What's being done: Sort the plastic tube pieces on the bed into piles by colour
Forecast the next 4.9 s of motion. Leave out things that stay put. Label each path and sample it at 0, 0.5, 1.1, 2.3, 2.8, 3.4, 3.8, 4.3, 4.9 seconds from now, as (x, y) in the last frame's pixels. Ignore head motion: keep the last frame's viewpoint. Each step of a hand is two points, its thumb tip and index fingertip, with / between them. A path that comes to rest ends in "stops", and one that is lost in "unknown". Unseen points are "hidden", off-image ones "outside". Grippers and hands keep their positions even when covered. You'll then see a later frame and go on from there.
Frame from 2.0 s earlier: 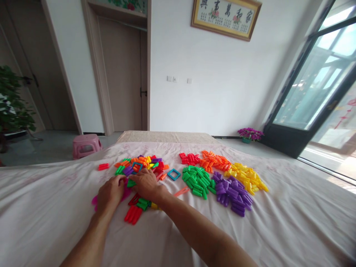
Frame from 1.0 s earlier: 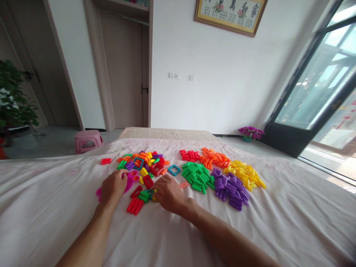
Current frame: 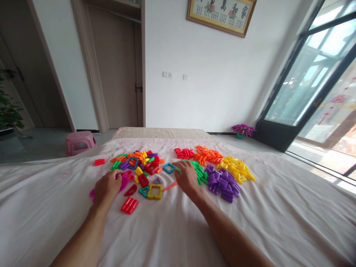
red tube piece: (130, 205) (125, 209) (192, 159) hidden hidden hidden hidden hidden hidden
orange tube piece: (158, 170) (158, 170) (158, 170) (159, 172) (195, 150) hidden hidden hidden hidden
orange tube piece: (161, 162) (161, 162) (161, 162) (161, 162) (161, 162) (161, 162) (162, 161) (197, 153) hidden
right hand: (174, 171)/(171, 166) (124, 215)/(128, 207) (191, 162)/(192, 154) (157, 174)/(159, 171) (192, 153)/(193, 152) (164, 164)/(163, 160) (165, 162)/(164, 160) (199, 159)/(194, 155) (197, 158)/(191, 156)

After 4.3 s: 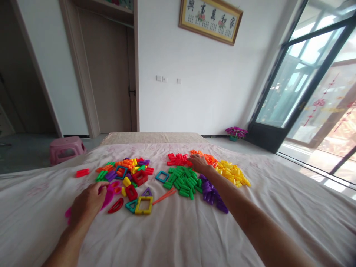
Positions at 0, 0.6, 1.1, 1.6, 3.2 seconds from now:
red square magnetic tile: (140, 178) (140, 178) (140, 176) (144, 180) (131, 195)
small red magnetic tile: (131, 192) (131, 192) (131, 192) (131, 192) (125, 199)
left hand: (104, 186)/(108, 185) (104, 186)/(107, 185) (104, 186)/(108, 185) (106, 186)/(110, 184) (122, 192)/(120, 191)
right hand: (193, 165)/(188, 161) (191, 164)/(185, 162) (147, 181)/(140, 178) (148, 180)/(146, 180) (136, 190)/(135, 193)

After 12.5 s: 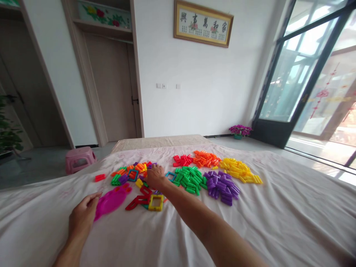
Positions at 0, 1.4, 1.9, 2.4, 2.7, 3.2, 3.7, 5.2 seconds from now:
red tube piece: hidden hidden hidden hidden (144, 171) (176, 163) hidden hidden
right hand: (143, 178)/(149, 175) (222, 163)/(223, 158) (193, 165)/(188, 162) (145, 173)/(143, 168) (146, 175)/(143, 170) (176, 162)/(175, 160) (188, 158)/(186, 154) (169, 165)/(166, 162)

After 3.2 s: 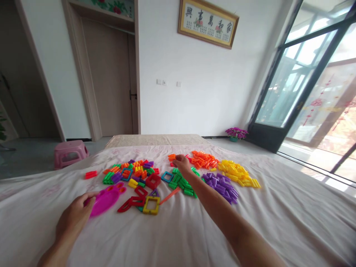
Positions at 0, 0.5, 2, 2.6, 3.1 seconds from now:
orange tube piece: hidden hidden (149, 171) (144, 165) (200, 155)
right hand: (174, 162)/(174, 159) (187, 158)/(185, 153) (167, 164)/(163, 161) (148, 168)/(147, 166) (199, 155)/(199, 153)

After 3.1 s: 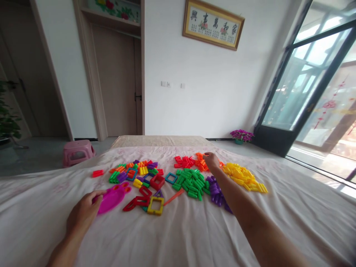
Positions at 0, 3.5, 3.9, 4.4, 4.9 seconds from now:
blue square magnetic tile: (131, 174) (131, 174) (131, 174) (150, 163) (171, 177)
right hand: (203, 157)/(203, 155) (202, 166)/(198, 163) (139, 172)/(139, 169) (155, 163)/(154, 161) (177, 170)/(175, 171)

